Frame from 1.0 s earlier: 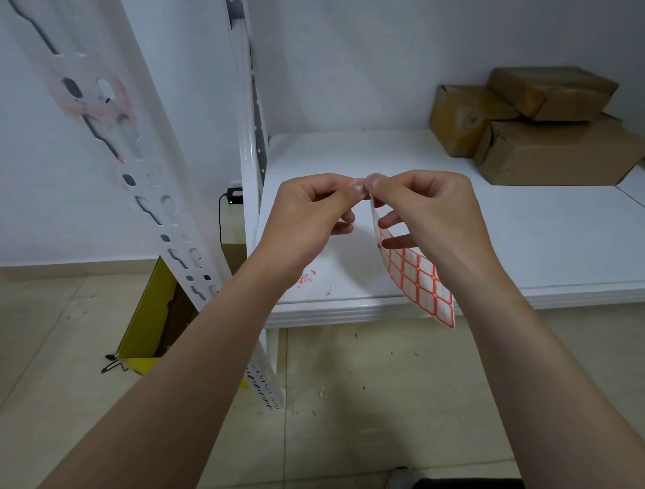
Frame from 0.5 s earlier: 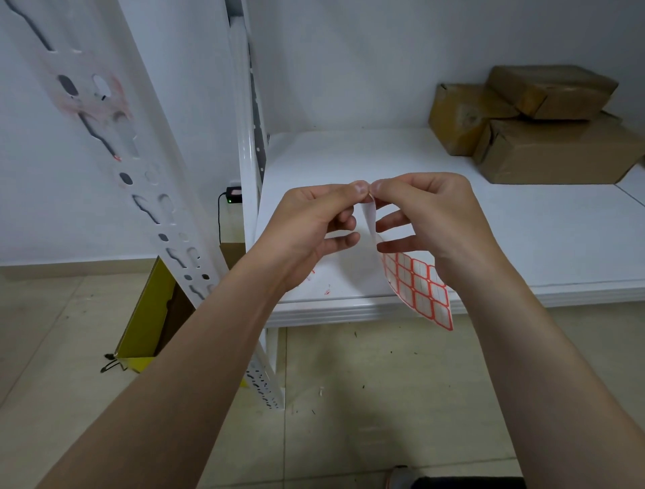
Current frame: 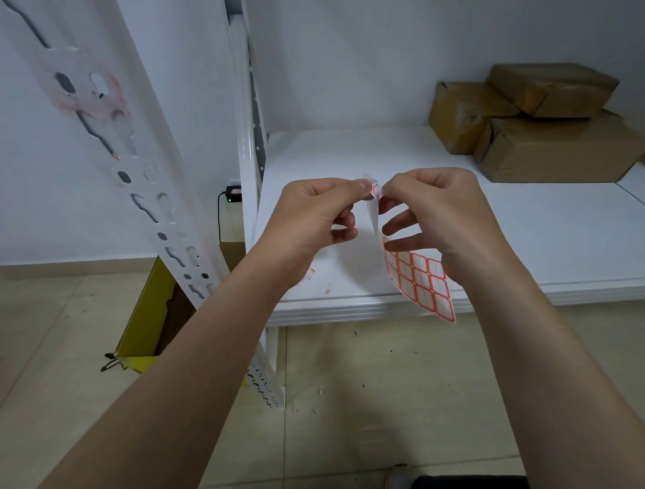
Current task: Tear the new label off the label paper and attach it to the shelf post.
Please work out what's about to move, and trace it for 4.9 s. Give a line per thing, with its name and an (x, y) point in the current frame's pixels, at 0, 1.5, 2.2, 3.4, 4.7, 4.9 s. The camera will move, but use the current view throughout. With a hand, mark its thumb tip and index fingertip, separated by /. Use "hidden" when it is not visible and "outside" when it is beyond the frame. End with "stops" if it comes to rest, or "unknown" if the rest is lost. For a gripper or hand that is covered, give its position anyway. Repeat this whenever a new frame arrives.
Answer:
sheet of red-bordered labels: (411, 270) (301, 285) stops
red-bordered label marked 15-1: (376, 190) (387, 176) (234, 90) (90, 110) (82, 94) (82, 92)
left hand: (363, 188)/(371, 201) (336, 165)/(340, 154) (204, 87)/(222, 88) (53, 85)/(41, 81) (56, 63)/(52, 85) (54, 62)/(57, 80)
right hand: (380, 183)/(374, 197) (405, 170)/(398, 176) (299, 79)/(276, 98) (138, 116)/(124, 132) (104, 81)/(104, 103) (97, 76)/(96, 100)

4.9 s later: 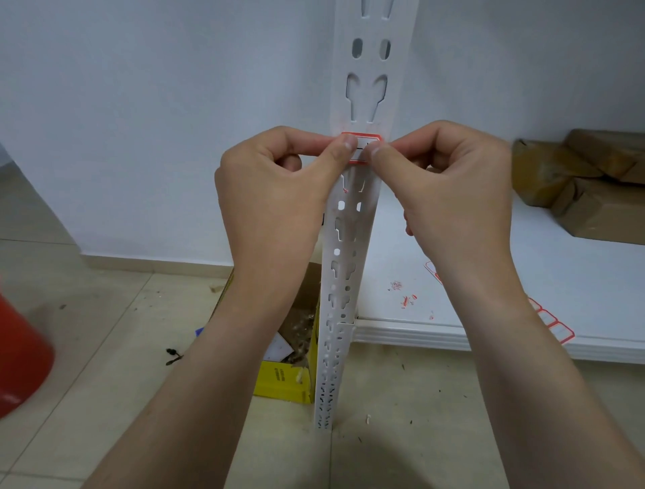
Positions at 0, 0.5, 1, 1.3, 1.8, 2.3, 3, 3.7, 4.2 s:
left hand: (351, 128)/(344, 138) (347, 127)/(329, 141) (345, 132)/(324, 112) (344, 132)/(325, 113) (324, 127)/(327, 109) (335, 131)/(332, 111) (333, 136)/(327, 113) (332, 126)/(327, 120) (333, 147)/(326, 117)
right hand: (368, 138)/(382, 157) (367, 133)/(380, 154) (367, 132)/(396, 116) (364, 130)/(395, 114) (385, 134)/(386, 111) (382, 130)/(388, 109) (366, 141)/(387, 110) (378, 130)/(385, 119) (375, 154)/(386, 115)

